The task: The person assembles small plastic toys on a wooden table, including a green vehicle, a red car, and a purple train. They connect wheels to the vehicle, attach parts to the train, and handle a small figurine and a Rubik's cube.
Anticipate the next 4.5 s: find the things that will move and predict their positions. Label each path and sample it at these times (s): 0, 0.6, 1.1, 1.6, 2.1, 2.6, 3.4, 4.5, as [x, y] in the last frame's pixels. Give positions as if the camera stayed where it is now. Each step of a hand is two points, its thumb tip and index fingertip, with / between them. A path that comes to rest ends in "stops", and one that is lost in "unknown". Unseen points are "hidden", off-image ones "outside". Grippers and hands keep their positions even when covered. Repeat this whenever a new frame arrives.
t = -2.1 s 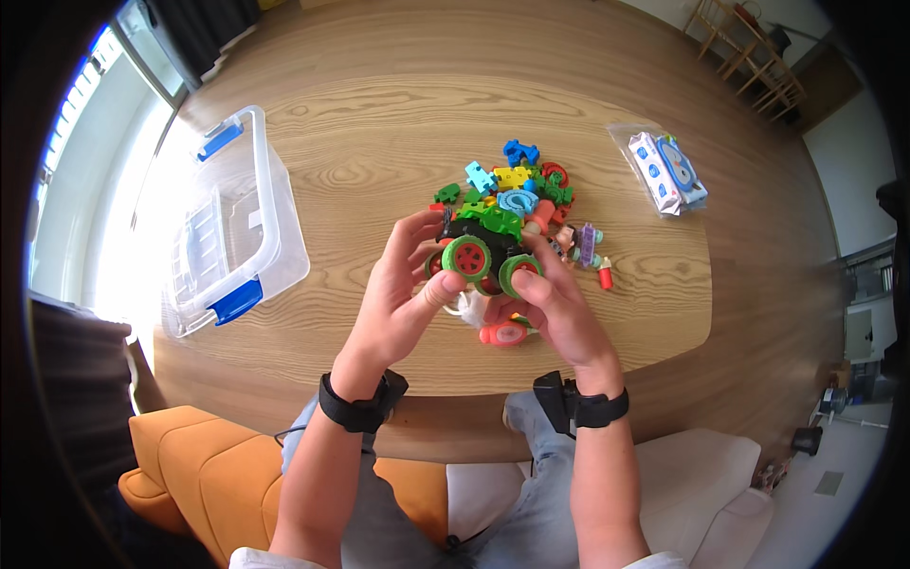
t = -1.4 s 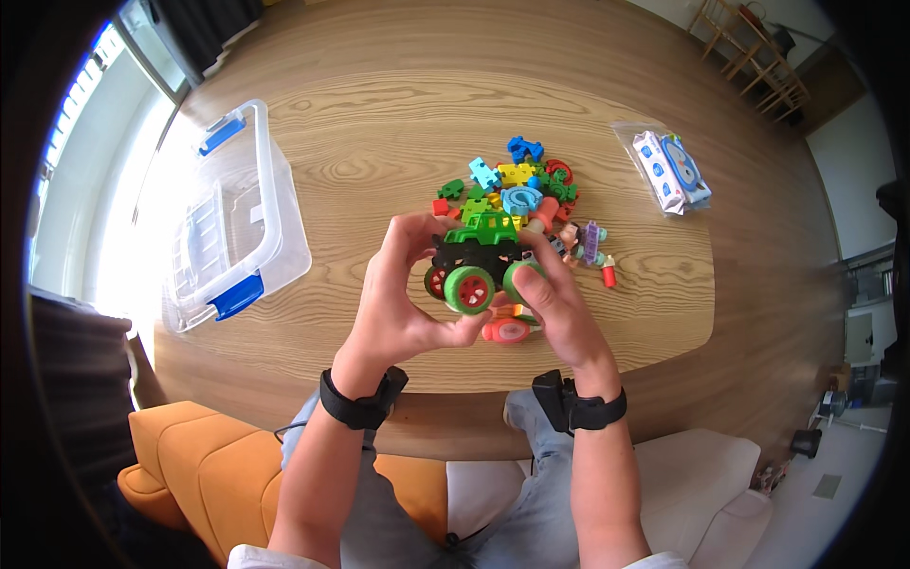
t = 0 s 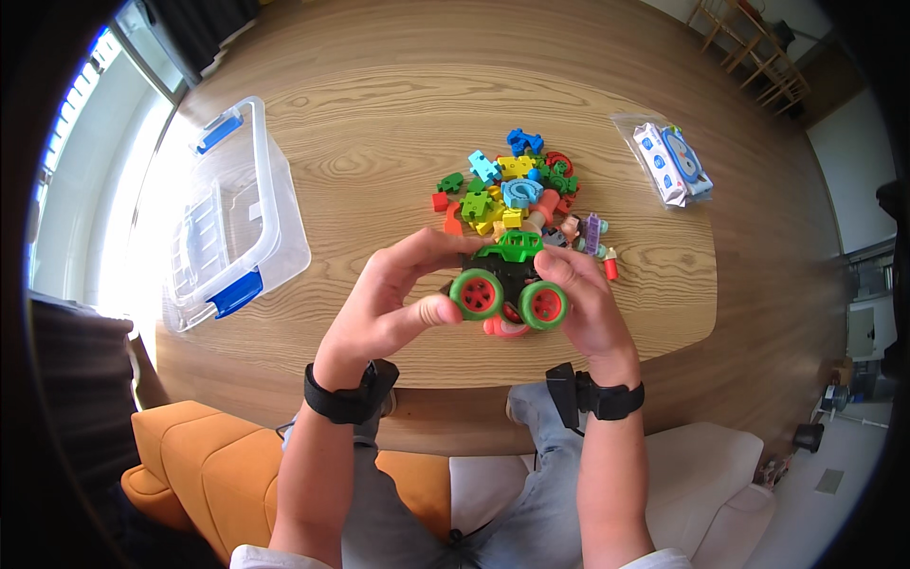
green toy monster truck: [510, 277] [509, 271] [488, 281] [492, 291] [691, 276] [673, 299] [650, 255] [643, 238]
left hand: [461, 317]/[475, 247] [451, 253]/[474, 232] [448, 229]/[481, 253] [472, 257]/[479, 250] [424, 226]/[451, 226] [427, 225]/[455, 231] [415, 224]/[439, 227] [448, 259]/[449, 245]
right hand: [537, 252]/[513, 255] [541, 263]/[520, 238] [506, 283]/[509, 251] [496, 293]/[495, 240] [696, 274]/[704, 259] [678, 296]/[687, 286] [663, 266]/[664, 263] [531, 312]/[549, 264]

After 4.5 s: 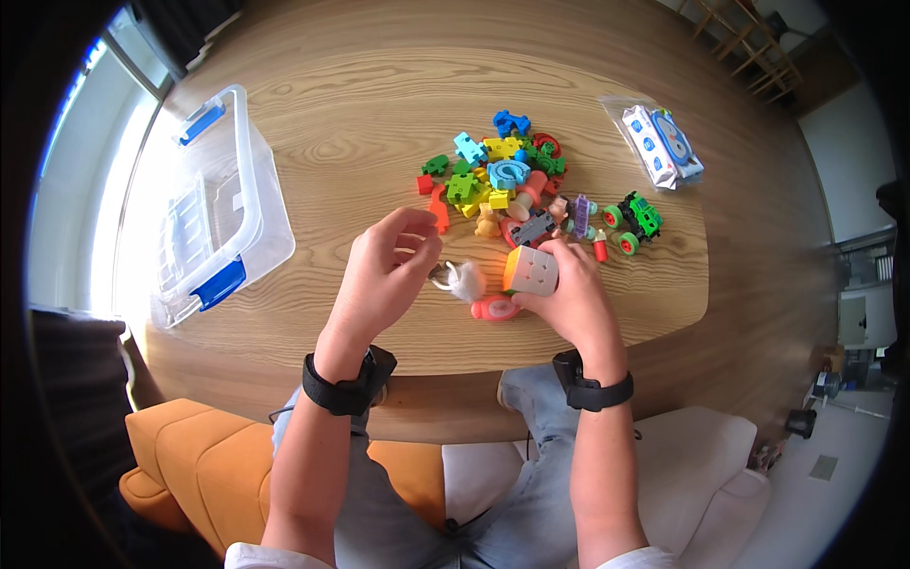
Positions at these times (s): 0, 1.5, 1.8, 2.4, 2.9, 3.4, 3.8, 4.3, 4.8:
Rubik's cube: [530, 272] [384, 218] [357, 218] [353, 234] [348, 230] [332, 231] stops
red toy car: [532, 229] [532, 229] [532, 229] [539, 233] [542, 221] [544, 229] [525, 236] [487, 253] [450, 221]
left hand: [435, 243]/[436, 229] [396, 243]/[366, 189] [365, 242]/[339, 196] [346, 261]/[336, 211] [325, 249]/[329, 201] [350, 240]/[336, 189] [462, 262]/[468, 217] [456, 261]/[479, 221] [427, 239]/[429, 197]
right hand: [520, 297]/[538, 248] [568, 231]/[577, 211] [557, 253]/[561, 234] [549, 245]/[544, 215] [545, 225]/[551, 213] [553, 223]/[550, 224] [535, 230]/[529, 225] [498, 245]/[491, 232] [477, 255]/[486, 218]

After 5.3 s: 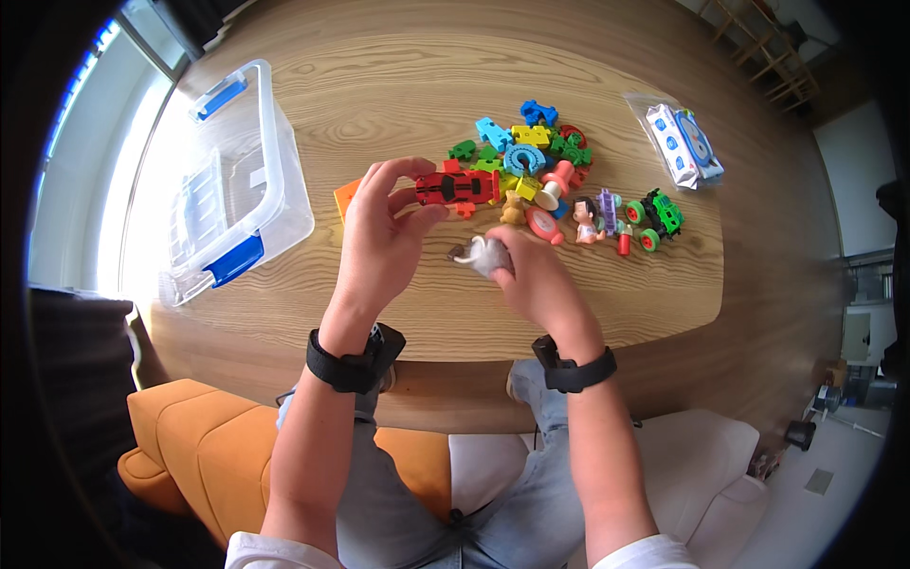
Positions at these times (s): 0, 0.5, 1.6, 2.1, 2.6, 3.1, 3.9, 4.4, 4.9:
red toy car: [458, 186] [450, 185] [492, 223] [464, 279] [460, 278] [411, 277] stops
fluffy gray-white toy: [486, 256] [500, 239] [512, 244] stops
left hand: [436, 210]/[428, 166] [433, 205]/[424, 166] [458, 237]/[467, 200] [420, 217]/[435, 191] [407, 209]/[425, 189] [402, 202]/[419, 187] [394, 200]/[412, 187] [399, 203]/[418, 189] [402, 205]/[422, 192]
right hand: [489, 273]/[490, 242] [511, 223]/[518, 229] [496, 249]/[496, 209] [476, 292]/[472, 265] [480, 286]/[475, 271] [540, 213]/[537, 203] [659, 227]/[684, 218] [659, 219]/[681, 216] [663, 231]/[683, 214]

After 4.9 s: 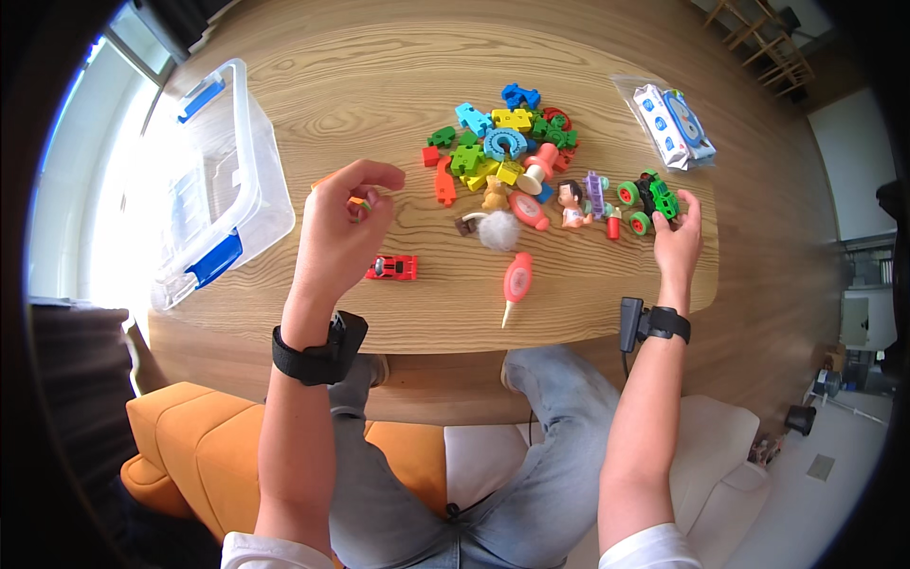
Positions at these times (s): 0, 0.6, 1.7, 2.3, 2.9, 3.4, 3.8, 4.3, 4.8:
green toy monster truck: [650, 202] [665, 248] [609, 278] [549, 275] [485, 277] [466, 277] [466, 277] [462, 277] [399, 275]
pink toy tool with pointed tip: [518, 280] [518, 280] [501, 232] [465, 198] [469, 189] [499, 217] [524, 211] [535, 209] [534, 212]
left hand: [380, 195]/[400, 181] [490, 285]/[494, 265] [496, 258]/[481, 243] [457, 226]/[442, 207] [455, 214]/[448, 190] [466, 222]/[476, 200] [476, 250]/[467, 207] [455, 294]/[469, 256] [397, 295]/[405, 251]
right hand: [656, 214]/[675, 197] [673, 259]/[679, 231] [625, 300]/[622, 267] [565, 300]/[558, 257] [532, 259]/[538, 218] [513, 229]/[514, 202] [543, 218]/[545, 202] [554, 216]/[556, 204] [549, 218]/[552, 207]

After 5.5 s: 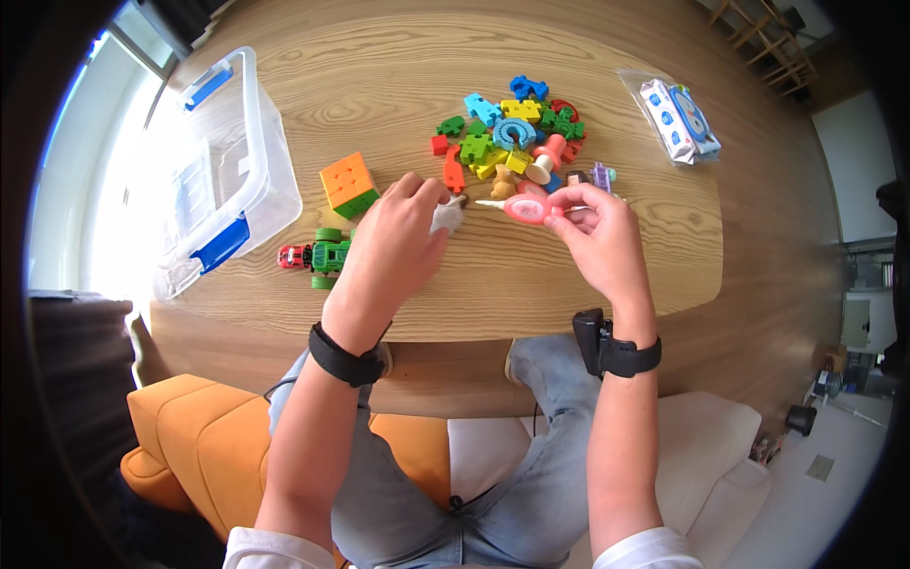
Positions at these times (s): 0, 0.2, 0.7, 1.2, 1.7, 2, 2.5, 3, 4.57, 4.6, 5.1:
pink toy tool with pointed tip: [526, 209] [519, 215] [497, 228] [507, 255] [504, 264] [502, 264] [507, 273] [506, 285] stops
pink toy toothbrush: [532, 189] [532, 189] [532, 189] [532, 189] [534, 198] [542, 201] [573, 217] [558, 225] [517, 249] [516, 249] [505, 255]
left hand: [435, 230]/[439, 200] [465, 220]/[463, 187] [457, 222]/[466, 211] [470, 262]/[475, 253] [466, 266]/[473, 257] [464, 267]/[472, 257] [472, 270]/[471, 264] [470, 287]/[465, 276] [469, 263]/[470, 237] [468, 262]/[469, 237] [454, 273]/[457, 249]
right hand: [543, 215]/[547, 203] [538, 224]/[540, 209] [513, 245]/[518, 230] [590, 206]/[594, 202] [535, 219]/[546, 196] [543, 214]/[552, 195] [584, 234]/[587, 209] [571, 239]/[573, 209] [533, 253]/[529, 236] [532, 254]/[529, 237] [523, 255]/[519, 234]

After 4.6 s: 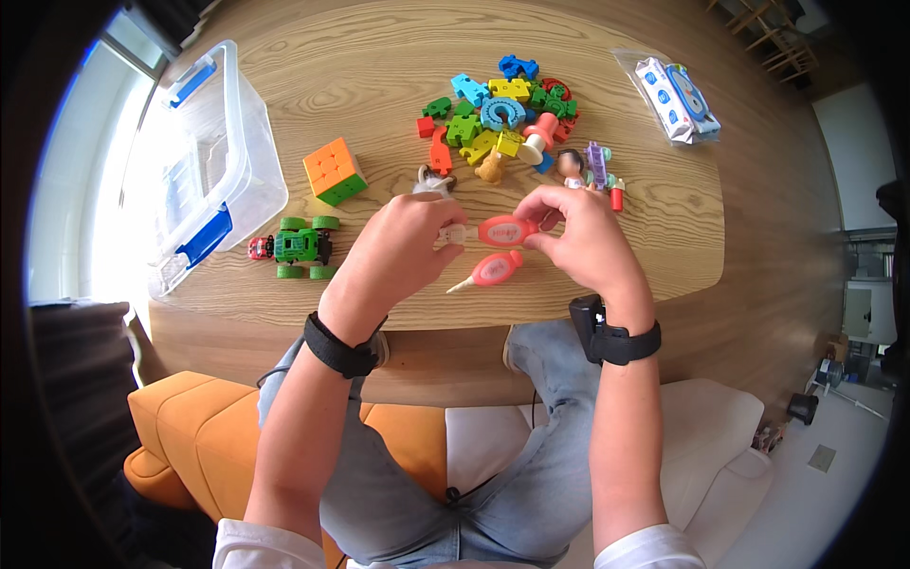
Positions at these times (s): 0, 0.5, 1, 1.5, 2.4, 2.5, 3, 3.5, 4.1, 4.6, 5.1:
pink toy tool with pointed tip: [493, 269] [493, 269] [493, 269] [495, 272] [492, 286] stops
pink toy toothbrush: [505, 230] [495, 238] [491, 240] [493, 244] [495, 258] stops
small doll figurine: [572, 169] [572, 169] [572, 169] [572, 169] [572, 169] [572, 169] [572, 169] [571, 173] [572, 171] [530, 167] [478, 194]
left hand: [458, 247]/[458, 220] [444, 258]/[446, 234] [441, 262]/[442, 245] [434, 259]/[445, 244] [435, 253]/[446, 248] [434, 253]/[445, 248] [434, 250]/[445, 245] [439, 235]/[447, 231] [444, 226]/[453, 224] [461, 218]/[465, 205] [457, 182]/[465, 154]
right hand: [524, 236]/[520, 219] [516, 239]/[511, 217] [509, 239]/[497, 214] [513, 243]/[502, 222] [513, 255]/[505, 240] [512, 257]/[504, 241] [512, 257]/[508, 238] [581, 186]/[595, 175] [580, 184]/[587, 187] [551, 181]/[548, 186] [504, 208]/[498, 211]

